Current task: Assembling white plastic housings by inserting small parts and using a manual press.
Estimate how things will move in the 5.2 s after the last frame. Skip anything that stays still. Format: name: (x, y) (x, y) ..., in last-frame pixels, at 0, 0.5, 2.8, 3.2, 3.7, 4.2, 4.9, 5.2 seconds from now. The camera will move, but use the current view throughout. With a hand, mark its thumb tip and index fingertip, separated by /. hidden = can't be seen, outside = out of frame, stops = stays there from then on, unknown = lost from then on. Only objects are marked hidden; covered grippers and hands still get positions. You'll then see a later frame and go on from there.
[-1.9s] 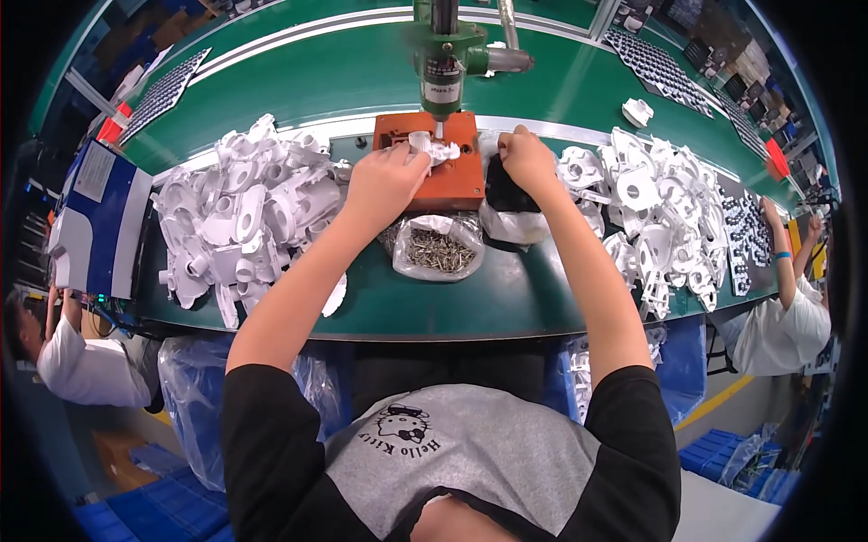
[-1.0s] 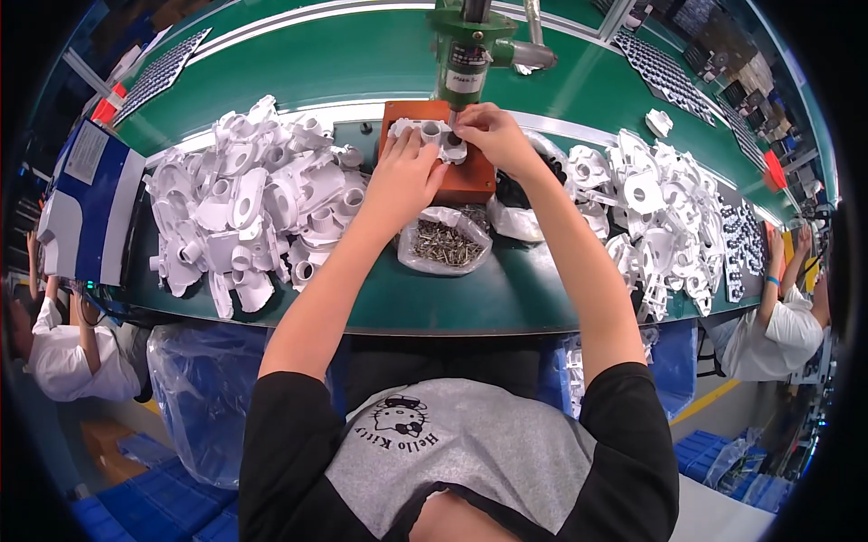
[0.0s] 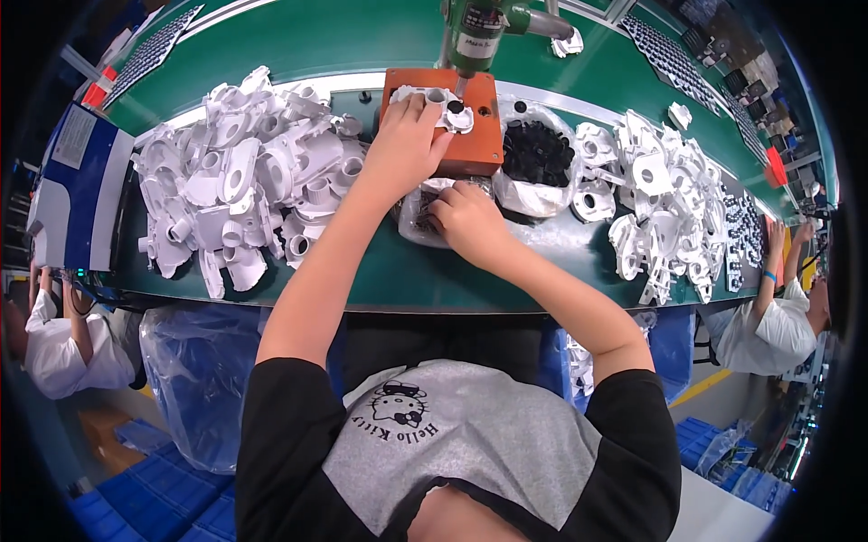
white plastic housing assembly: (437, 108) (436, 107) (445, 105) (430, 73) (411, 35) stops
white plastic housing with tube: hidden hidden hidden (350, 176) (350, 176) (344, 176) (480, 191) (468, 189)
white plastic cover plate: (593, 202) (593, 202) (593, 202) (593, 202) (592, 199) (584, 222) (525, 185) (516, 198)
metal press lever with red knob: (552, 7) (552, 7) outside stops
left hand: (446, 136)/(436, 110) (445, 133)/(438, 112) (433, 110)/(433, 77) (380, 35)/(364, 18) (334, 138)/(331, 116) (350, 174)/(348, 154) (483, 183)/(482, 158) (480, 195)/(474, 165)
right hand: (436, 221)/(435, 210) (478, 104)/(476, 101) outside (588, 175)/(595, 172) (580, 218)/(589, 203) (577, 232)/(586, 213) (511, 223)/(529, 172) (508, 219)/(520, 174)

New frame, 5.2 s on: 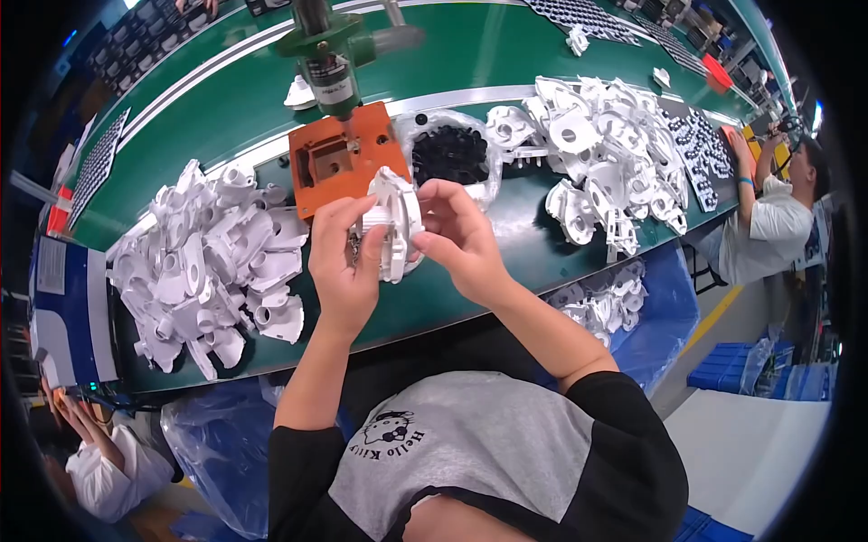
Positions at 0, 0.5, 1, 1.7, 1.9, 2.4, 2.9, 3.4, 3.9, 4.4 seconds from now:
white plastic housing with tube: (378, 222) (396, 215) (408, 202) (342, 160) (340, 147) (346, 149) (336, 155) (344, 152) stops
white plastic cover plate: (403, 221) (420, 216) (429, 200) hidden hidden hidden hidden hidden hidden hidden
small black cap: (420, 119) (420, 119) (420, 119) (422, 121) (422, 121) (423, 122) (381, 108) (355, 142) (358, 142) (348, 148)
left hand: (381, 226)/(369, 201) (418, 255)/(389, 212) (404, 242)/(398, 220) (333, 186)/(330, 171) (331, 170)/(327, 162) (340, 170)/(334, 167) (361, 189)/(334, 173) (375, 186)/(343, 161) stops
right hand: (414, 239)/(415, 192) (439, 202)/(414, 185) (438, 189)/(412, 193) (419, 132)/(413, 123) (421, 114)/(422, 113) (427, 126)/(425, 125) (375, 117)/(376, 100) (361, 137)/(360, 134) (367, 140)/(359, 130) (381, 154)/(372, 145)

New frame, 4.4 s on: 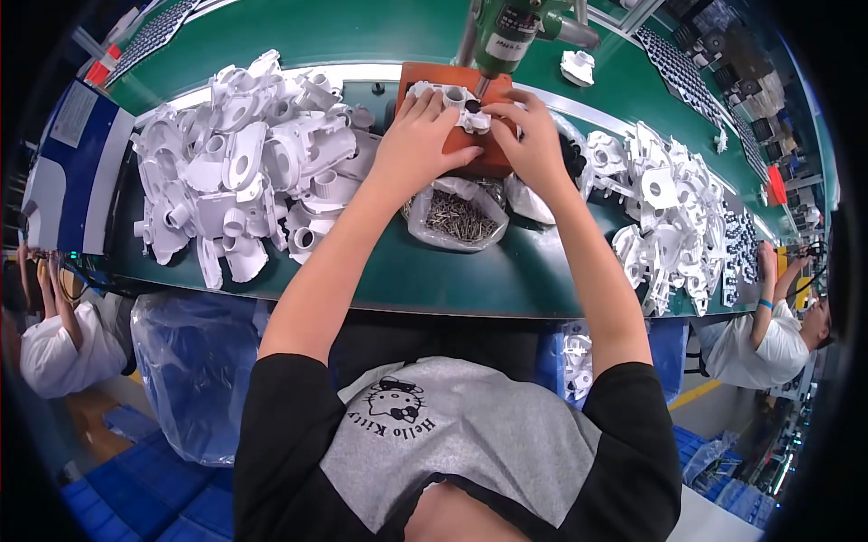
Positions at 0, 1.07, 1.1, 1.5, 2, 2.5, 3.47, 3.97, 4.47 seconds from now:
metal press lever with red knob: (580, 11) (580, 11) (580, 11) (580, 11) (580, 11) (580, 11) (669, 26) (614, 133) outside
small metal pin: hidden (470, 207) (470, 207) (513, 114) (476, 101) hidden hidden hidden hidden
left hand: (473, 150)/(453, 108) (477, 150)/(451, 107) (479, 152)/(453, 108) (474, 150)/(453, 108) (474, 154)/(452, 112) (476, 155)/(454, 112) (496, 170)/(478, 117) (476, 166)/(451, 108) (454, 110)/(453, 66)
right hand: (495, 126)/(489, 113) (467, 214)/(471, 212) (475, 210)/(479, 210) (522, 125)/(511, 113) (481, 98)/(484, 96) (483, 119)/(481, 104) (756, 74)/(764, 91) (607, 290)/(603, 279) outside

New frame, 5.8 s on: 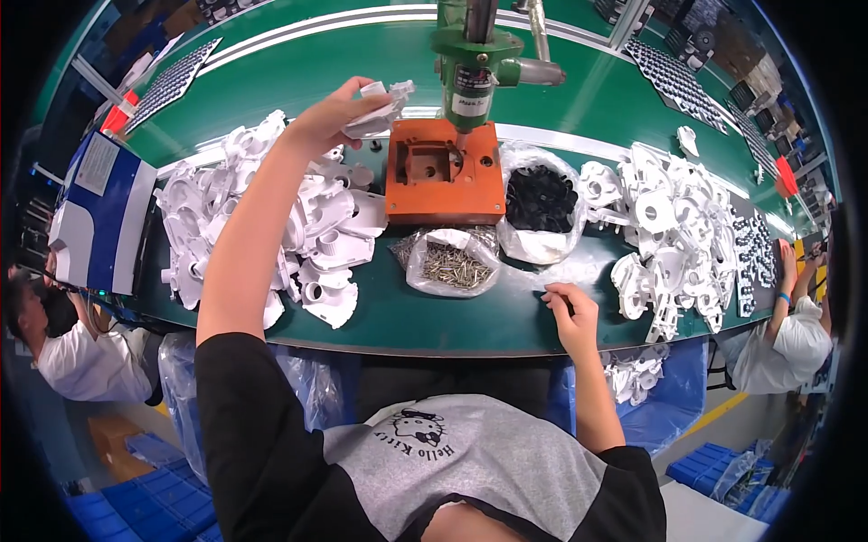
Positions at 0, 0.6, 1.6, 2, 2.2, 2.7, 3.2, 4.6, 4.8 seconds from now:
white plastic housing with tube: (376, 110) (380, 93) (422, 105) hidden hidden hidden hidden hidden hidden
left hand: (386, 92)/(381, 87) (376, 91)/(359, 74) (432, 347)/(423, 332) (435, 370)/(429, 363) (439, 370)/(437, 366) (440, 362)/(437, 359) (439, 363)/(438, 359) (435, 351)/(446, 361) (439, 356)/(447, 362)
right hand: (554, 295)/(549, 286) (554, 294)/(549, 287) (495, 342)/(487, 344) (448, 360)/(436, 368) (451, 363)/(443, 367) (451, 356)/(444, 364) (453, 354)/(442, 364) stops

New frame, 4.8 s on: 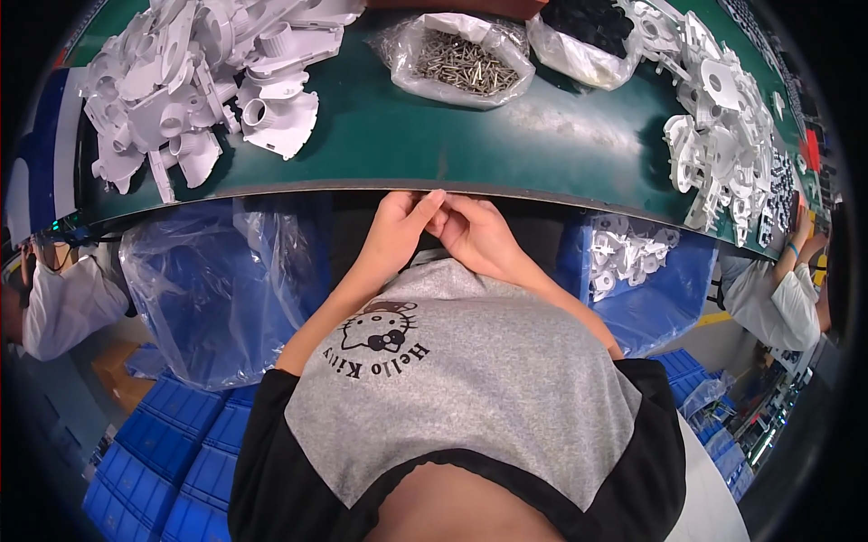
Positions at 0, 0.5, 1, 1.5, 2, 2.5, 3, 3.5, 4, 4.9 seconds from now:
left hand: (436, 193)/(446, 201) (482, 207)/(494, 204) (486, 199)/(498, 208) (488, 196)/(498, 212) (487, 200)/(491, 208) (487, 201)/(488, 203) (482, 205)/(480, 196) (476, 199)/(480, 196) (444, 212)/(450, 203) (370, 222)/(389, 204)
right hand: (450, 188)/(436, 196) (494, 199)/(481, 202) (500, 197)/(491, 195) (497, 196)/(498, 202) (497, 197)/(483, 200) (493, 199)/(485, 200) (485, 198)/(479, 196) (482, 198)/(473, 202) (482, 238)/(460, 227) outside

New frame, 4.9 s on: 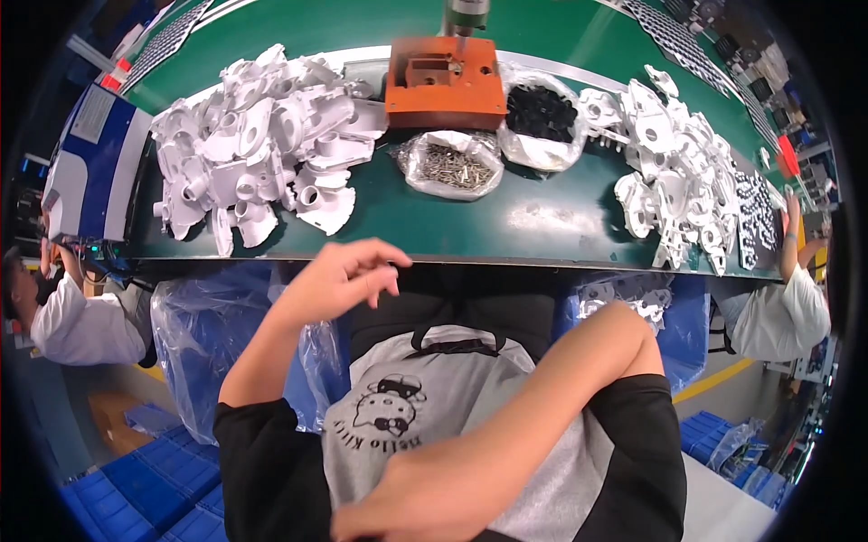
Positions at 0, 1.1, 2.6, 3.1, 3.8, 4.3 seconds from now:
white plastic housing with tube: hidden hidden hidden hidden (284, 112) (321, 110)
white plastic cover plate: hidden hidden (655, 130) (655, 130) (651, 119) (574, 140)
left hand: (390, 274)/(404, 265) (233, 509)/(239, 493) (445, 276)/(451, 268) (403, 246)/(411, 245) (311, 123)/(291, 84) (276, 71)/(289, 61)
right hand: outside/(367, 532) (693, 479)/(693, 474) (486, 288)/(460, 288) (645, 153)/(645, 148) (653, 149)/(645, 129) (595, 137)/(590, 108)

